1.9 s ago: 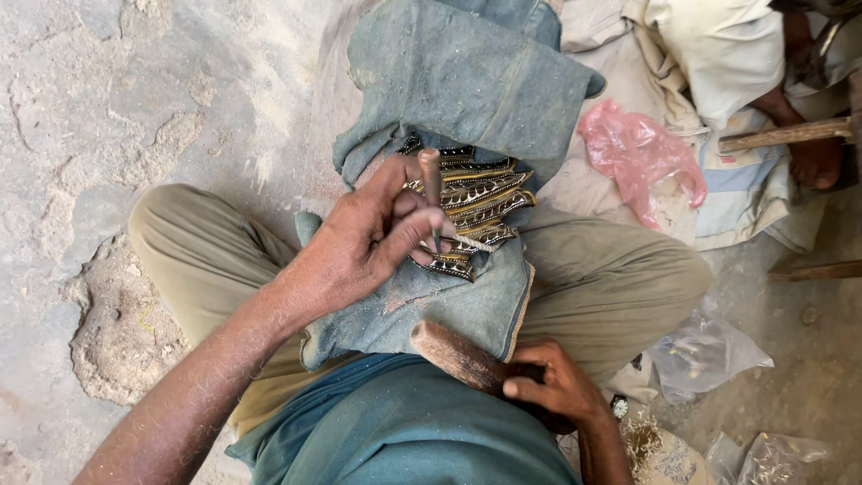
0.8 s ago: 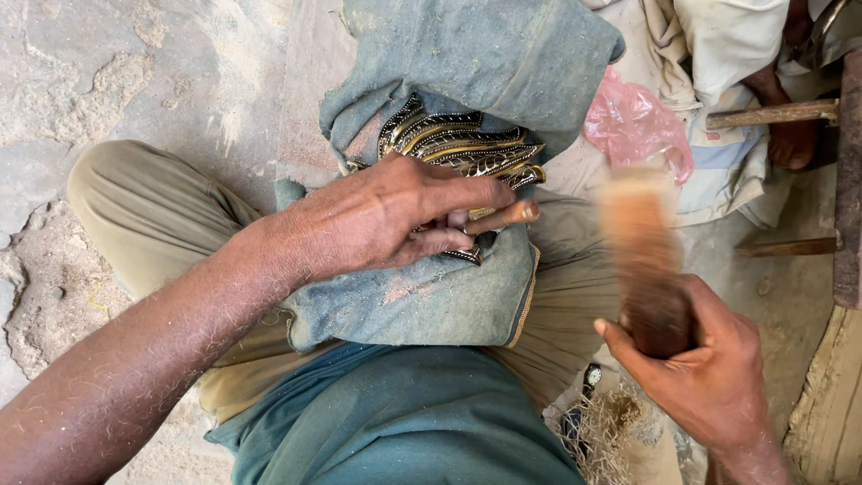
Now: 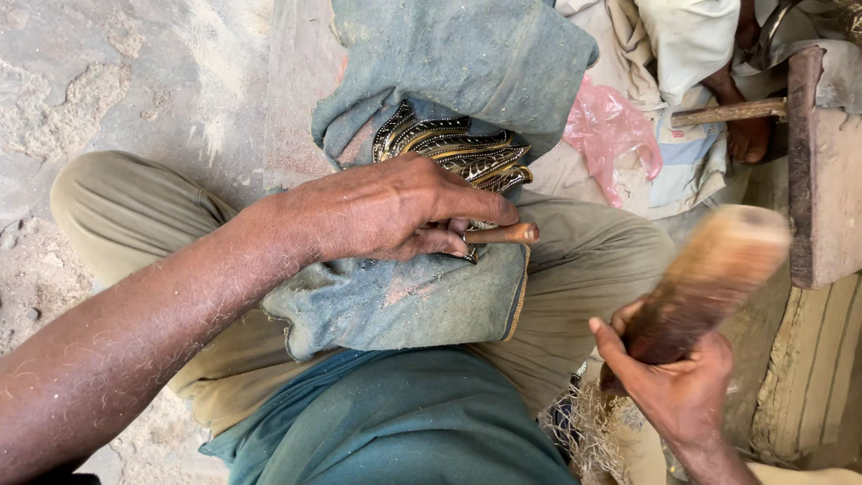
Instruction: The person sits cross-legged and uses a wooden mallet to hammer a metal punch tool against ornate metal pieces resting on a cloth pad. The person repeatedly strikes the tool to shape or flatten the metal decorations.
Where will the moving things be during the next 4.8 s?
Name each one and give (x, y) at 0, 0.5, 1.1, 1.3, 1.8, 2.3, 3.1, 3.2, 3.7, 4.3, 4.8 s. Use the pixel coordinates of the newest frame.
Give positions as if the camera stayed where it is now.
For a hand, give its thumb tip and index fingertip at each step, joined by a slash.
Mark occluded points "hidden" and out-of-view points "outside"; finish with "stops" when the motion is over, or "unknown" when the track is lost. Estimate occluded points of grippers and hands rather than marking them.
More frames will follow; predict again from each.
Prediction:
wooden mallet: (694, 299) (602, 300) (600, 305) (595, 308) (728, 341) (710, 301) (604, 272) (655, 281) (735, 280) (644, 319) (640, 335)
metal punch tool: (496, 236) (506, 243) (507, 249) (508, 250) (511, 242) (496, 214) (487, 219) (499, 207) (543, 220) (545, 241) (535, 249)
left hand: (469, 262)/(520, 218) (466, 263)/(529, 226) (469, 273)/(537, 234) (471, 270)/(538, 234) (477, 264)/(539, 228) (464, 239)/(514, 201) (457, 242)/(507, 201) (480, 238)/(527, 192) (511, 246)/(556, 205) (498, 259)/(558, 227) (491, 263)/(560, 240)
right hand: (604, 327)/(624, 315) (585, 340)/(604, 329) (579, 341)/(605, 336) (574, 341)/(598, 332) (615, 335)/(640, 328) (624, 337)/(650, 299) (597, 330)/(629, 315) (590, 324)/(616, 303) (616, 337)/(657, 302) (580, 364)/(608, 343) (576, 359)/(599, 356)

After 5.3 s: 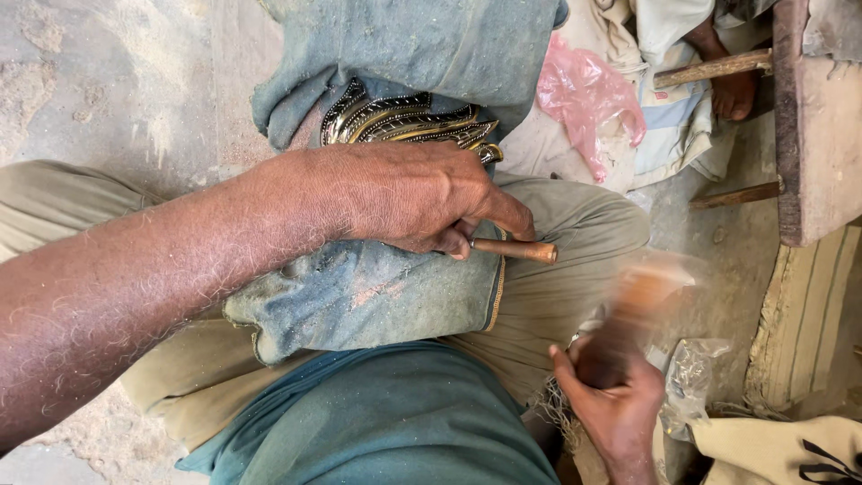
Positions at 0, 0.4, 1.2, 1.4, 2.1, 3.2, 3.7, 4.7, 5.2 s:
wooden mallet: (628, 323) (621, 328) (650, 355) (636, 349) (603, 258) (573, 235) (590, 239) (621, 262) (556, 256)
metal punch tool: (512, 249) (511, 253) (511, 258) (511, 258) (495, 190) (480, 207) (484, 215) (486, 226) (489, 228)
left hand: (466, 268)/(544, 234) (465, 270)/(543, 238) (464, 271)/(540, 239) (466, 274)/(545, 240) (466, 228)/(499, 177) (449, 241)/(496, 190) (460, 250)/(510, 191) (452, 254)/(512, 208) (453, 252)/(505, 216)
right hand: (555, 352)/(575, 350) (544, 352)/(559, 354) (546, 350)/(568, 347) (542, 352)/(561, 351) (550, 300)/(570, 273) (588, 287)/(596, 265) (580, 286)/(597, 265) (572, 288)/(591, 267) (561, 303)/(572, 274)

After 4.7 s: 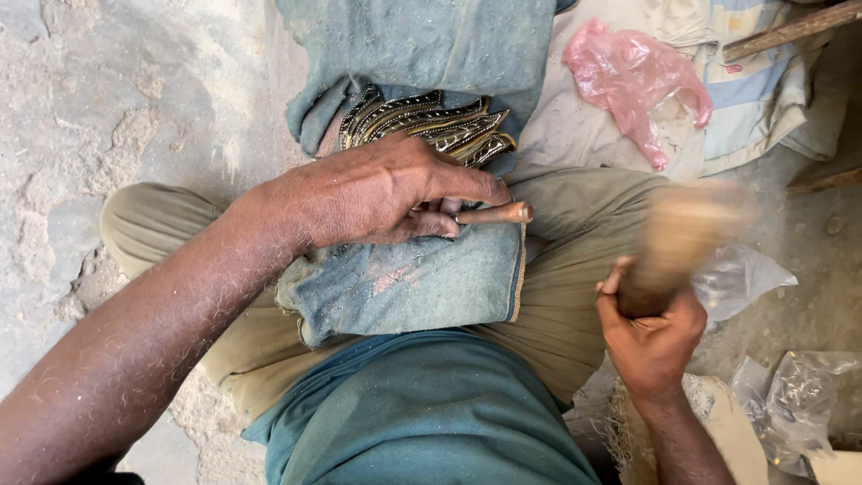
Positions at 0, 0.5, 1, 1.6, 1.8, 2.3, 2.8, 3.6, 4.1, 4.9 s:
wooden mallet: (671, 253) (604, 250) (620, 202) (560, 193) (559, 201) (641, 198) (563, 224) (686, 259) (616, 259) (626, 244)
metal punch tool: (492, 214) (497, 216) (447, 165) (453, 179) (459, 183) (466, 190) (470, 196) (505, 187) (511, 202) (508, 201)
left hand: (459, 243)/(518, 194) (462, 241)/(514, 203) (436, 208)/(443, 163) (438, 217)/(472, 164) (443, 220)/(477, 166) (438, 226)/(470, 175) (446, 224)/(494, 178) (476, 218)/(524, 181) (473, 232)/(527, 189) (471, 228)/(527, 185)
right hand: (614, 283)/(634, 259) (611, 301)/(620, 270) (631, 262)/(655, 231) (623, 248)/(628, 212) (620, 252)/(626, 218) (601, 259)/(622, 236) (604, 273)/(610, 237) (612, 261)/(656, 242) (545, 303)/(566, 279) (571, 298)/(580, 277)

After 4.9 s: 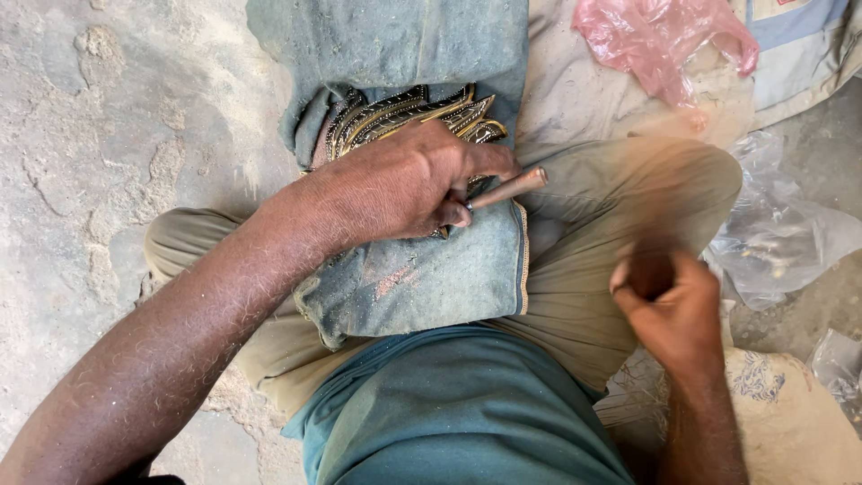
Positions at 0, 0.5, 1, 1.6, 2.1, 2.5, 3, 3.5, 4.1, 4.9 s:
wooden mallet: (663, 216) (719, 208) (637, 221) (756, 207) (611, 209) (588, 346) (588, 346) (588, 346) (575, 288) outside
metal punch tool: (505, 190) (489, 189) (489, 194) (475, 192) (449, 193) (298, 170) (295, 185) (397, 99) (369, 99) (441, 94)
pale cord: hidden hidden hidden hidden hidden (381, 182) (378, 174) (480, 118) (453, 120) (453, 120)
left hand: (470, 223)/(523, 170) (445, 215)/(502, 168) (452, 221)/(500, 173) (438, 230)/(493, 176) (429, 217)/(472, 176) (305, 181)/(305, 140) (300, 194)/(280, 110) (406, 102)/(413, 82) (384, 156)/(373, 131) (433, 149)/(447, 74)
right hand: (604, 282)/(612, 258) (614, 282)/(640, 249) (614, 281)/(618, 256) (627, 273)/(653, 240) (604, 288)/(616, 252) (558, 270)/(563, 242) (554, 191)/(537, 167) (581, 157)/(586, 132) (573, 302)/(564, 233) (663, 187)/(719, 97)

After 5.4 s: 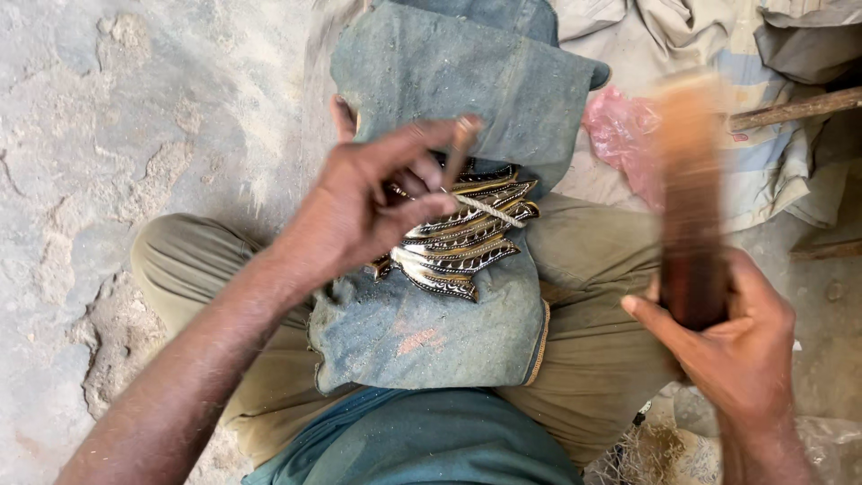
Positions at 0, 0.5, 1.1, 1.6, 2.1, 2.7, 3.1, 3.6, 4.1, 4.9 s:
wooden mallet: (692, 205) (723, 196) (615, 91) (607, 141) (607, 149) (613, 191) (600, 212) (650, 184) (726, 244) (688, 100)
metal punch tool: (455, 156) (450, 150) (454, 158) (457, 161) (459, 172) (460, 185) (463, 189) (465, 189) (451, 166) (431, 149)
left hand: (453, 208)/(477, 136) (442, 201)/(446, 141) (446, 207)/(457, 142) (443, 211)/(460, 143) (443, 218)/(469, 150) (442, 231)/(477, 157) (440, 232)/(484, 166) (439, 229)/(486, 166) (431, 216)/(457, 151) (420, 201)/(425, 143)
right hand: (636, 294)/(668, 258) (627, 287)/(663, 218) (663, 193)/(673, 152) (674, 241)/(664, 176) (660, 235)/(680, 193) (680, 268)/(679, 226) (664, 277)/(659, 235) (649, 275)/(670, 235) (665, 253)/(691, 224) (645, 184)/(680, 106)

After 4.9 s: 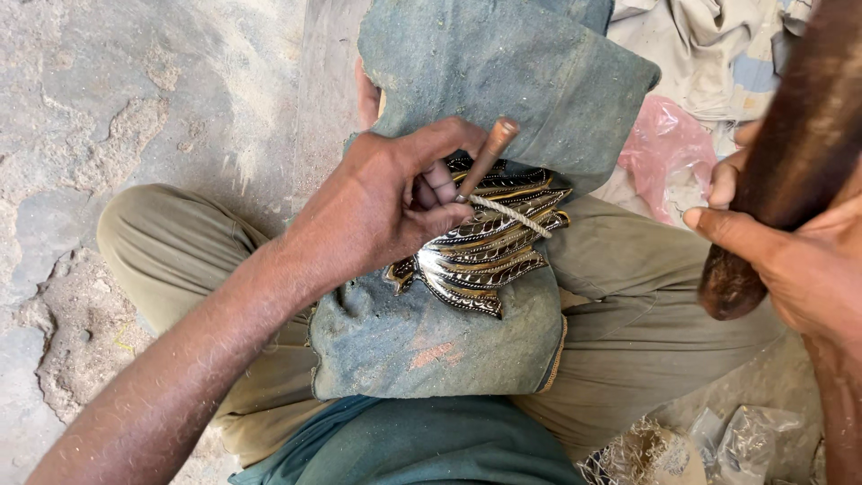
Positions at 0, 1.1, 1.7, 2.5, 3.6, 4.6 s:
wooden mallet: (795, 155) (633, 158) (642, 182) (663, 195) (716, 272) (612, 287)
metal punch tool: (483, 160) (476, 172) (483, 175) (500, 185) (554, 236) (552, 247)
left hand: (464, 216)/(478, 153) (463, 227)/(483, 148) (465, 230)/(493, 157) (480, 228)/(524, 165) (523, 263)/(565, 212) (521, 273)/(569, 226)
right hand: (699, 218)/(750, 143) (693, 239)/(691, 198) (708, 238)/(691, 206) (685, 299)/(701, 258) (636, 348)/(666, 320) (610, 362)/(627, 328)

